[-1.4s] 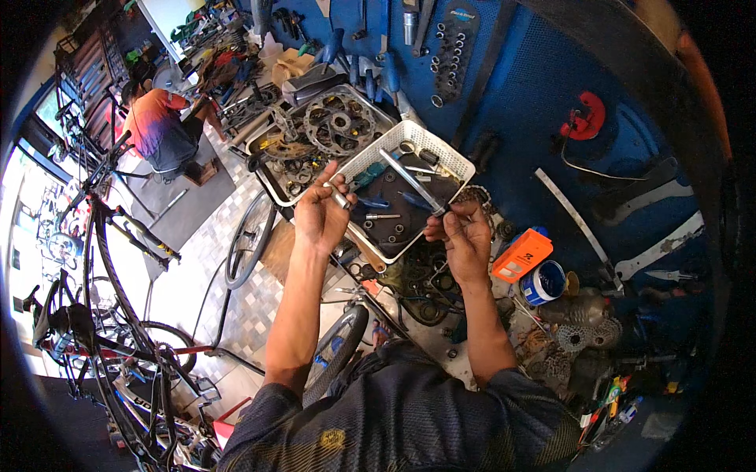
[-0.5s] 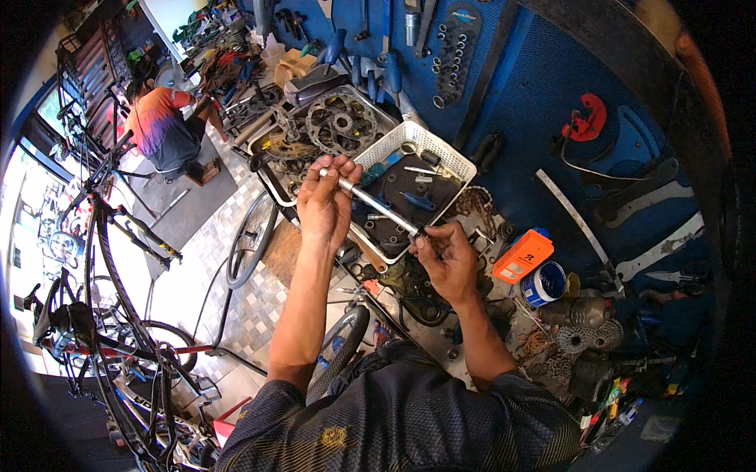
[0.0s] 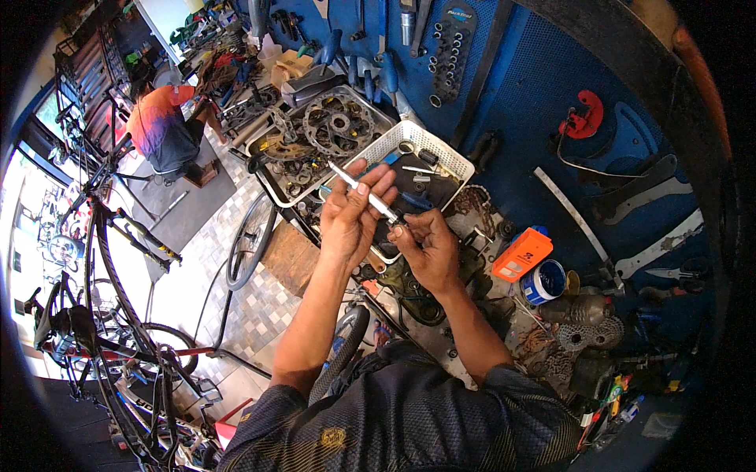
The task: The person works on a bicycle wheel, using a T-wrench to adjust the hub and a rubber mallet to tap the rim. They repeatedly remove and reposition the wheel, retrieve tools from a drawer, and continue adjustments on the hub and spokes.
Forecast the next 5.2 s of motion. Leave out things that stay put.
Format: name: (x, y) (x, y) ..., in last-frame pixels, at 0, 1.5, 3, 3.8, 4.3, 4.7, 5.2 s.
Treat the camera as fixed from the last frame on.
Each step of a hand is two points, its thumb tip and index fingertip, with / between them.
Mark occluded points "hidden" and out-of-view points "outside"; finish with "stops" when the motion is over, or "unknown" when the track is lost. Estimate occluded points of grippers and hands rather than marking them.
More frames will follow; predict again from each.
silver axle tool with black end: (367, 195) (488, 315) (440, 448) (391, 420) (377, 415) stops
bicycle wheel with blue hub and disc rotor: (343, 345) (310, 364) (334, 459) (332, 440) (329, 431) stops
short silver metal sleeve: (380, 206) (482, 326) (448, 453) (395, 420) (377, 415) stops
left hand: (362, 183)/(363, 162) (324, 376)/(311, 353) (272, 471)/(255, 455) (265, 454)/(251, 436) stops
right hand: (399, 231)/(407, 223) (480, 353)/(471, 331) (460, 462)/(460, 457) (405, 426)/(411, 420) (386, 419)/(391, 409) stops

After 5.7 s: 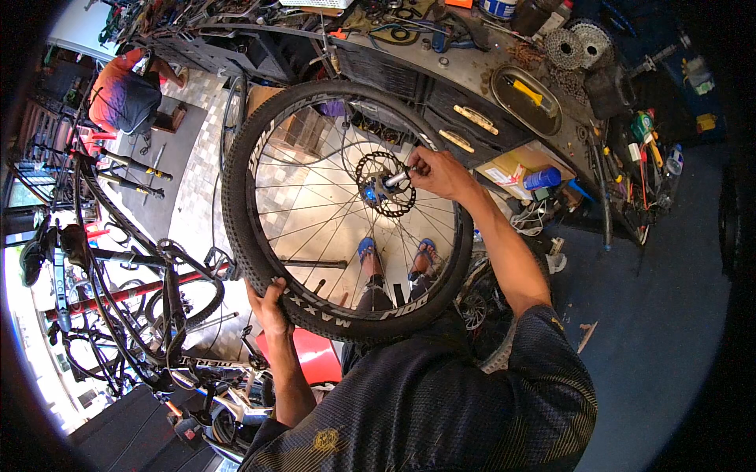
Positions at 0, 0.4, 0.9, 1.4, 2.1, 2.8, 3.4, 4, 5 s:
silver axle tool with black end: (399, 177) (397, 177) (396, 178) (393, 179) (392, 179) (389, 183) (388, 184) (389, 184) (418, 179)
bicycle wheel with blue hub and disc rotor: (348, 210) (348, 210) (348, 211) (348, 211) (349, 211) (346, 210) (345, 207) (343, 206) (319, 196)
left hand: (279, 281)/(262, 266) (278, 280)/(263, 266) (278, 281)/(263, 266) (277, 280)/(263, 267) (277, 282)/(262, 267) (278, 283)/(262, 268) (277, 284)/(261, 270) (279, 282)/(259, 266) (325, 278)/(285, 251)
right hand: (411, 177)/(415, 164) (410, 175)/(413, 163) (408, 176)/(410, 163) (402, 177)/(404, 166) (398, 178)/(400, 167) (398, 181)/(394, 176) (397, 184)/(394, 178) (396, 187)/(395, 178) (423, 179)/(427, 172)

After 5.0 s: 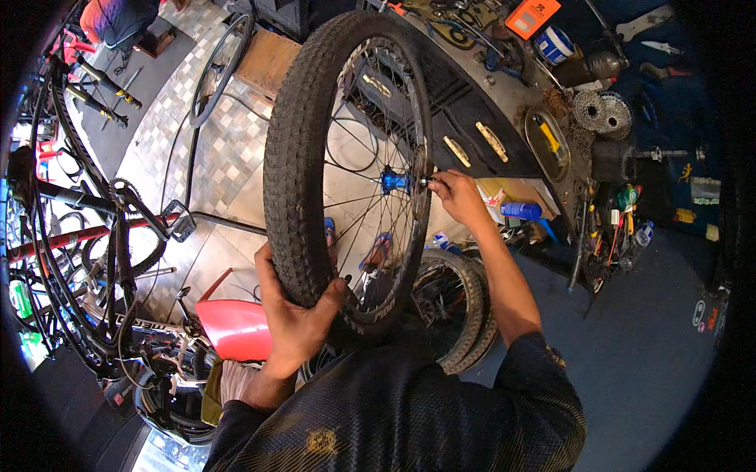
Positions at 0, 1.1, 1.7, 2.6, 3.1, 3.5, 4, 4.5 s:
silver axle tool with black end: (425, 183) (407, 177) (400, 179) (397, 180) (397, 180) (405, 181) (401, 183) (401, 186)
bicycle wheel with blue hub and disc rotor: (352, 183) (339, 187) (333, 186) (328, 186) (328, 187) (329, 179) (325, 173) (321, 170)
left hand: (340, 280)/(293, 237) (357, 175)/(365, 188) (356, 181)/(364, 191) (356, 192)/(367, 195) (356, 190)/(367, 197) (283, 132)/(311, 130) (296, 127)/(321, 125) (308, 130)/(320, 131)
right hand: (432, 184)/(435, 178) (411, 183)/(413, 172) (409, 186)/(412, 181) (412, 187)/(411, 180) (412, 186)/(411, 180) (416, 153)/(408, 160) (409, 131)/(400, 166) (410, 137)/(403, 169)

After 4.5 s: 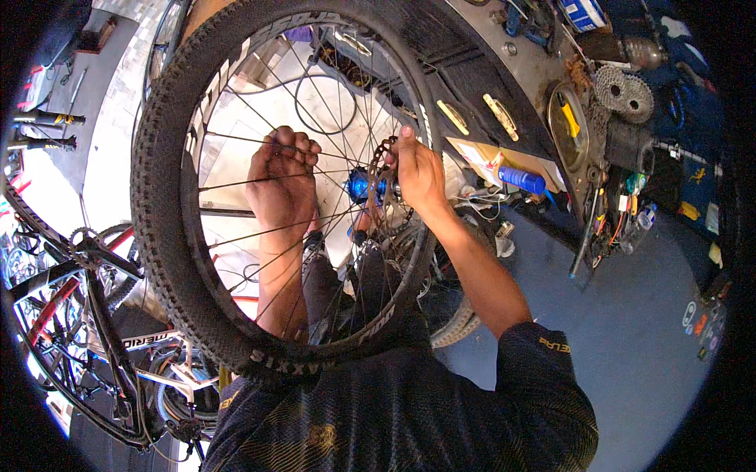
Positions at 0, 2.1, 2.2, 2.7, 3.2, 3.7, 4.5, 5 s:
silver axle tool with black end: (395, 189) (420, 188) (443, 181) (457, 187) (440, 183) (419, 185) (457, 185) (495, 214)
bicycle wheel with blue hub and disc rotor: (291, 189) (295, 191) (295, 185) (296, 185) (295, 185) (295, 186) (298, 184) (313, 201)
short silver metal sleeve: hidden (434, 186) (462, 181) (473, 186) (459, 183) (426, 186) (473, 187) (507, 217)
left hand: (263, 141)/(280, 139) (330, 192)/(340, 182) (325, 184)/(337, 175) (325, 185)/(335, 173) (322, 186)/(333, 174) (320, 184)/(334, 175) (314, 177)/(325, 167) (97, 233)/(140, 166)
right hand: (405, 129)/(395, 161) (433, 196)/(436, 180) (461, 191)/(463, 176) (476, 195)/(477, 181) (458, 192)/(462, 177) (430, 194)/(432, 178) (472, 197)/(477, 181) (508, 225)/(514, 212)

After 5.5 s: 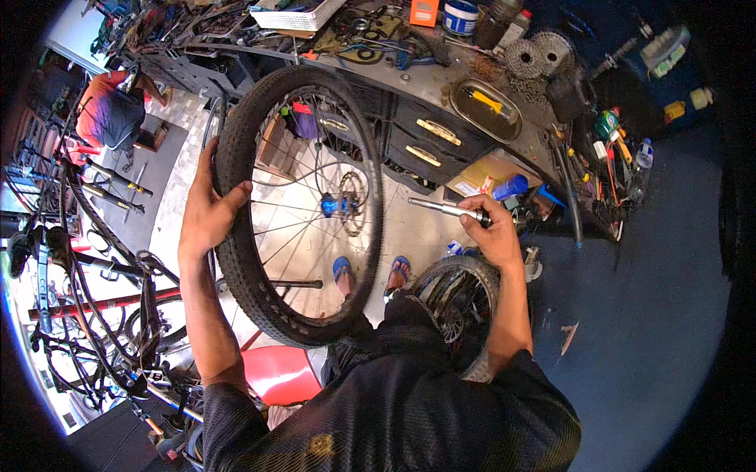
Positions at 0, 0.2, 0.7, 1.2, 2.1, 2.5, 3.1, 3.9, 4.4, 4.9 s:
silver axle tool with black end: (449, 210) (469, 218) (478, 206) (395, 117) (333, 23) (342, 13) (403, 14) (426, 23) outside outside
bicycle wheel with blue hub and disc rotor: (302, 205) (302, 219) (295, 205) (312, 163) (289, 121) stops
short silver metal sleeve: (464, 214) (485, 224) (492, 211) (408, 117) (332, 13) (315, 6) (306, 9) (304, 1) stops
left hand: (247, 185)/(220, 141) (275, 218)/(253, 158) (290, 212)/(298, 178) (295, 168)/(310, 150) (323, 35)/(324, 21) (323, 22)/(322, 13) (295, 15)/(297, 8) outside outside (315, 5)/outside
right hand: (461, 219)/(464, 208) (480, 227)/(483, 217) (488, 216)/(492, 205) (408, 125)/(412, 117) (345, 25)/(347, 12) (358, 15)/(356, 6) (419, 17)/(418, 13) (440, 28)/(440, 25) outside outside

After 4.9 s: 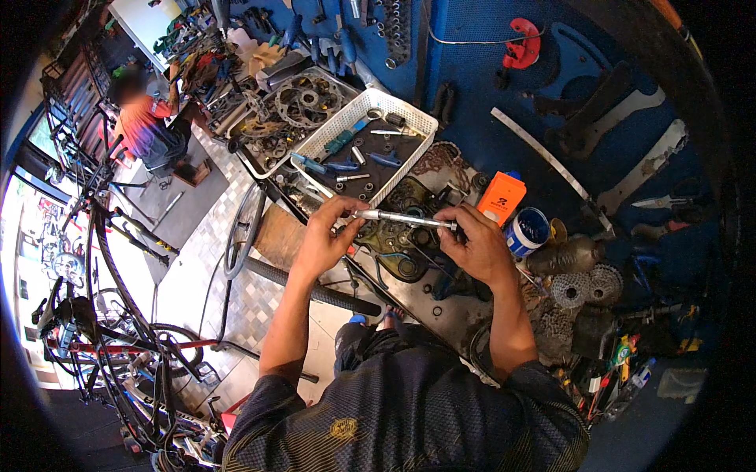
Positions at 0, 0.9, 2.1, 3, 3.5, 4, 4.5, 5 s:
silver axle tool with black end: (409, 219) (384, 231) (401, 289) (398, 431) (423, 438) (405, 435) (365, 387) (364, 382)
bicycle wheel with blue hub and disc rotor: (319, 291) (319, 291) (310, 284) (300, 351) (290, 424) (314, 413) (308, 403) (305, 396)
short silver metal sleeve: (367, 215) (399, 231) (418, 297) (403, 437) (429, 442) (411, 440) (365, 393) (362, 386)
left hand: (360, 222)/(363, 205) (389, 241)/(382, 219) (306, 280)/(301, 256) (284, 355)/(285, 338) (245, 445)/(231, 432) (261, 436)/(252, 424) (258, 428)/(247, 414) (256, 425)/(246, 414)
right hand: (442, 229)/(443, 214) (403, 249)/(411, 209) (414, 305)/(422, 291) (403, 440)/(410, 435) (429, 444)/(434, 438) (411, 438)/(417, 433) (369, 387)/(375, 383) (366, 381)/(373, 377)

